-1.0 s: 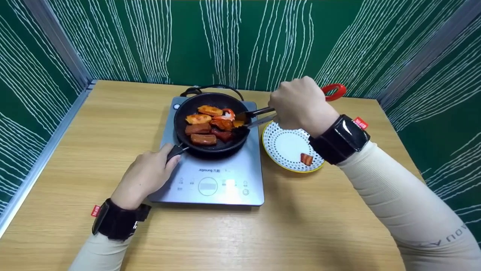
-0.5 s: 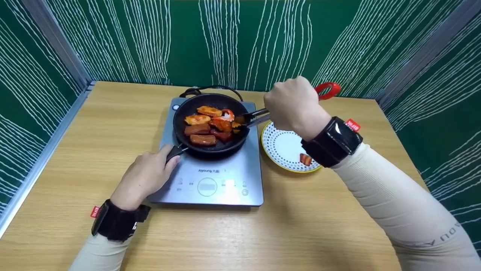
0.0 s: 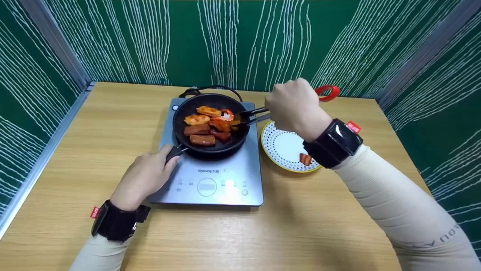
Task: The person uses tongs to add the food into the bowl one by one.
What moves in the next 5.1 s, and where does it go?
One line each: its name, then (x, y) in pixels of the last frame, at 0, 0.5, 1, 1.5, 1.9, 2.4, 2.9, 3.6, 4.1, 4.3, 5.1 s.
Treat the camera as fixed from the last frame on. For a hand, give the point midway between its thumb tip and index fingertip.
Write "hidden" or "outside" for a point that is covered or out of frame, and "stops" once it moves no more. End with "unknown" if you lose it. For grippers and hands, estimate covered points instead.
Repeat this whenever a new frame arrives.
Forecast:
metal tongs with red handle: (266, 112) (313, 109) (355, 151) (357, 160) (349, 157) (344, 156) (340, 155) (283, 133) (261, 132) (259, 132) (263, 130)
small striped pork belly piece: (305, 160) (305, 160) (305, 160) (305, 157) (300, 153) (296, 151) (293, 148) (234, 135) (222, 141) stops
right hand: (292, 109) (320, 111) (366, 155) (367, 167) (360, 163) (356, 161) (355, 159) (299, 133) (283, 132) (281, 132) (276, 128)

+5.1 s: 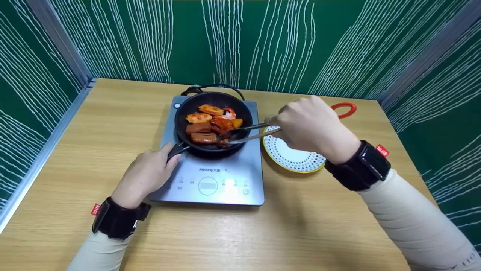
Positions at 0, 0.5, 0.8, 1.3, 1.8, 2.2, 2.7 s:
metal tongs with red handle: (266, 129) (308, 120) (318, 129) (319, 141) (314, 146) stops
right hand: (279, 128) (318, 124) (332, 134) (332, 143) (326, 147) stops

